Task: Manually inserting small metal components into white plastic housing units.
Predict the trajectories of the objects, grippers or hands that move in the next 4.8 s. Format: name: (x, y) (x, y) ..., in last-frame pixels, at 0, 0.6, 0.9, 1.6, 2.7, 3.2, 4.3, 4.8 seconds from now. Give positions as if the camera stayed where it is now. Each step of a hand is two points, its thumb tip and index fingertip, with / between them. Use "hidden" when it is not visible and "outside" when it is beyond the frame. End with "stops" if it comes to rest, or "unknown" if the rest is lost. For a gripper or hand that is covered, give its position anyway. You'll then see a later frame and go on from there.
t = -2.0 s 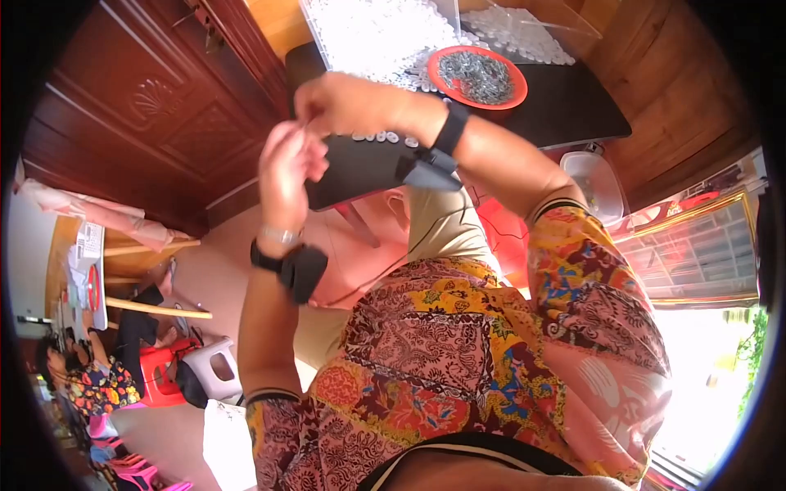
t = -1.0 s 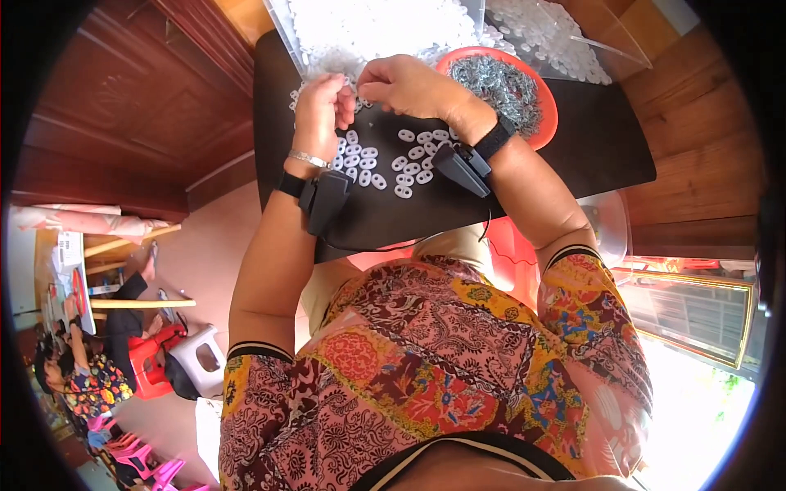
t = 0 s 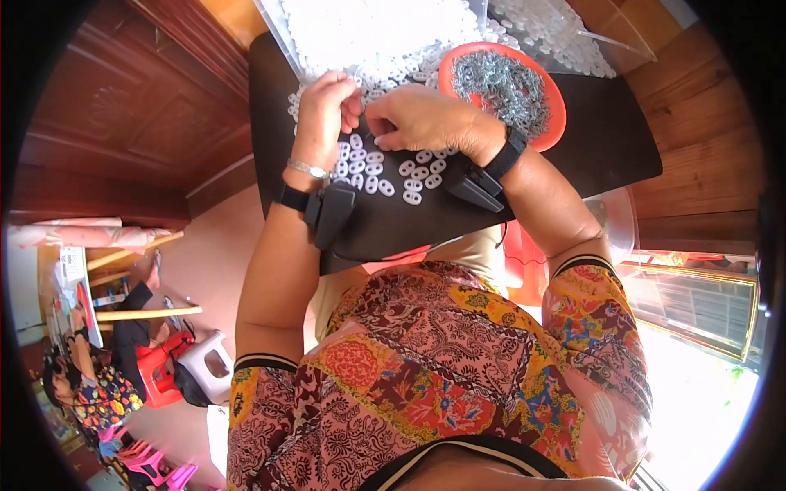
white oval two-hole housing: (378, 141) (372, 66) (370, 70) (362, 74) (366, 83) hidden hidden hidden
right hand: (385, 141)/(388, 130) (382, 65)/(371, 60) (378, 70)/(370, 64) (369, 87)/(362, 70) (364, 101)/(353, 71) (362, 102)/(359, 87) (367, 102)/(367, 88) (364, 99)/(360, 82)

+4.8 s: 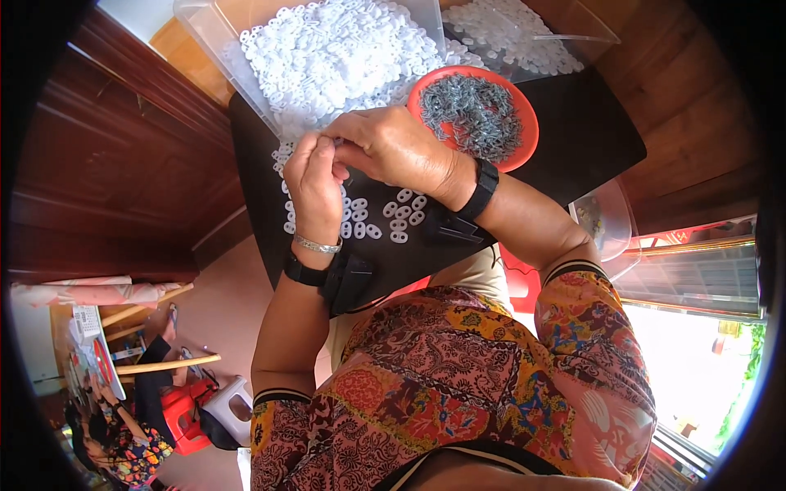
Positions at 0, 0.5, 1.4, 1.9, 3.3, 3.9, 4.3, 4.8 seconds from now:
right hand: (337, 154)/(331, 138) (335, 160)/(334, 146) (331, 158)/(322, 131) (330, 169)/(322, 135) (332, 165)/(326, 146) (330, 167)/(316, 143) (329, 155)/(321, 130) (331, 161)/(327, 139)

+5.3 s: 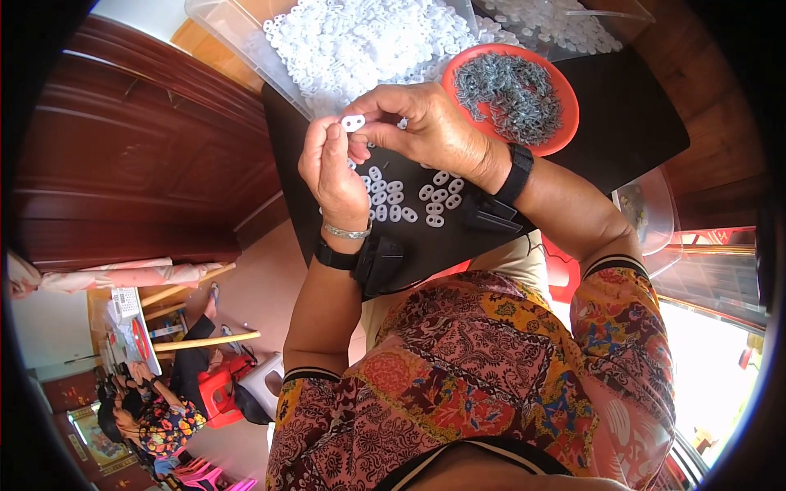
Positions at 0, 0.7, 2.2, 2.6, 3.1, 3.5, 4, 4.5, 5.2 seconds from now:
small metal spring: (386, 164) (386, 164) (386, 164) (386, 164) (378, 151) (387, 131) (402, 99) (421, 59) (417, 79)
left hand: (330, 123)/(354, 123) (338, 120)/(357, 125) (336, 107)/(341, 113) (330, 97)/(334, 102) (323, 96)/(334, 101) (323, 95)/(335, 101) (384, 109)/(387, 111) (412, 134)/(412, 126) (406, 145)/(409, 132)
right hand: (362, 136)/(353, 115) (362, 118)/(360, 119) outside (416, 92)/(410, 81) (387, 146)/(388, 139) (391, 128)/(390, 119) (475, 63)/(476, 57) (434, 47)/(436, 41) (433, 71)/(425, 67)

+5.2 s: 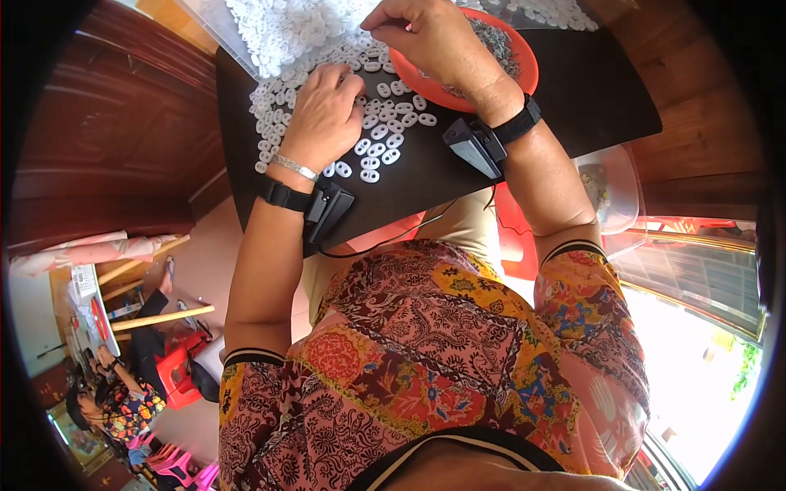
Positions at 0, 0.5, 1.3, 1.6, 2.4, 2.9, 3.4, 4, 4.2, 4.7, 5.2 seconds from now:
small metal spring: (364, 29) (361, 39) (341, 77) (341, 80) (349, 83) hidden hidden hidden hidden hidden hidden
white plastic insert: (360, 99) (334, 77) (340, 84) (341, 85) (349, 87) (338, 82) (346, 87) (353, 89) (348, 87) (317, 77) (291, 68)
left hand: (354, 104)/(358, 91) (337, 80)/(334, 79) (332, 80)/(335, 74) (332, 80)/(342, 77) (347, 88)/(364, 101) (334, 80)/(344, 100) (343, 86)/(345, 109) (347, 87)/(352, 109) (341, 85)/(352, 102) (313, 76)/(327, 89) (289, 69)/(304, 81)
right hand: (384, 25)/(377, 21) (374, 36)/(369, 30) (352, 84)/(345, 78) (350, 86)/(349, 79) (361, 84)/(358, 79) (351, 64)/(360, 74) (346, 73)/(362, 85) (344, 75)/(369, 83) (342, 75)/(362, 81) (373, 34)/(384, 36) (377, 120)/(371, 111)

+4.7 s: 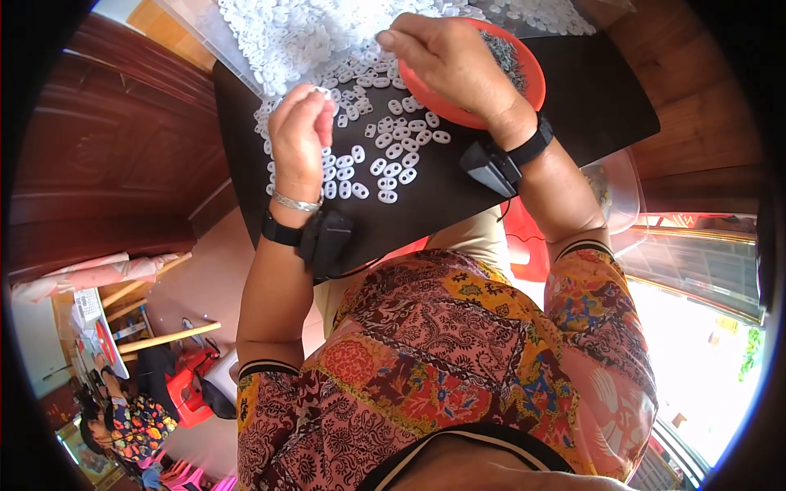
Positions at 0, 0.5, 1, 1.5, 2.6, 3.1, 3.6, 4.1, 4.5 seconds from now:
white plastic insert: (323, 92) (296, 83) (306, 84) (336, 90) (331, 91) (339, 95) stops
white oval two-hole housing: hidden (379, 134) (351, 85) (348, 83) (348, 79) (347, 76) (344, 82) stops
left hand: (320, 91)/(334, 104) (294, 85)/(310, 96) (303, 86)/(321, 96) (332, 91)/(349, 106) (320, 92)/(338, 104) (336, 95)/(349, 105) stops
right hand: (381, 47)/(390, 47) (386, 134)/(379, 125) (360, 88)/(347, 82) (360, 83)/(349, 74) (355, 82)/(351, 77) (355, 79)/(350, 73) (355, 90)/(344, 78) (352, 102)/(337, 79) (349, 108)/(335, 78)

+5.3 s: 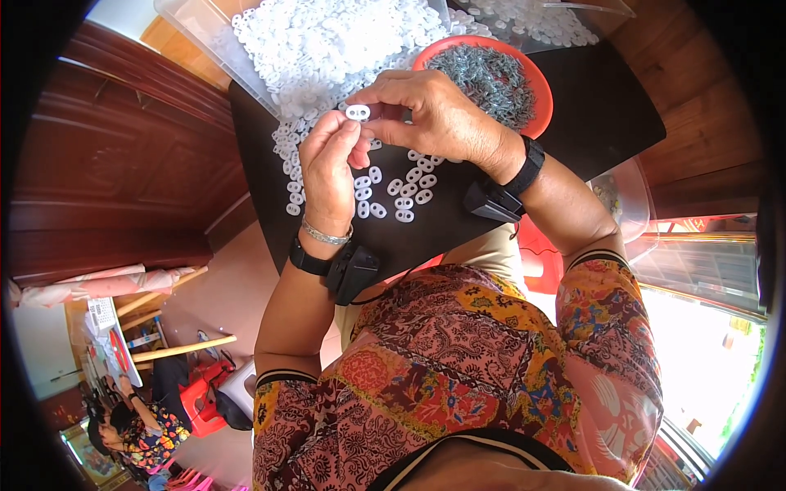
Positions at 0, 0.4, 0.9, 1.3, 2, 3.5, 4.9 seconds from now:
white plastic insert: hidden hidden hidden hidden hidden (373, 126) (344, 115)
left hand: (350, 123)/(362, 131) (352, 122)/(365, 130) (355, 116)/(371, 123) (353, 117)/(371, 125) (356, 116)/(373, 128) (322, 102)/(337, 113) (356, 117)/(362, 120)
right hand: (370, 128)/(356, 104) (370, 131)/(354, 106) (373, 134)/(354, 112) (369, 136)/(355, 117) (373, 135)/(363, 119) (377, 121)/(371, 111) (354, 107)/(355, 103)

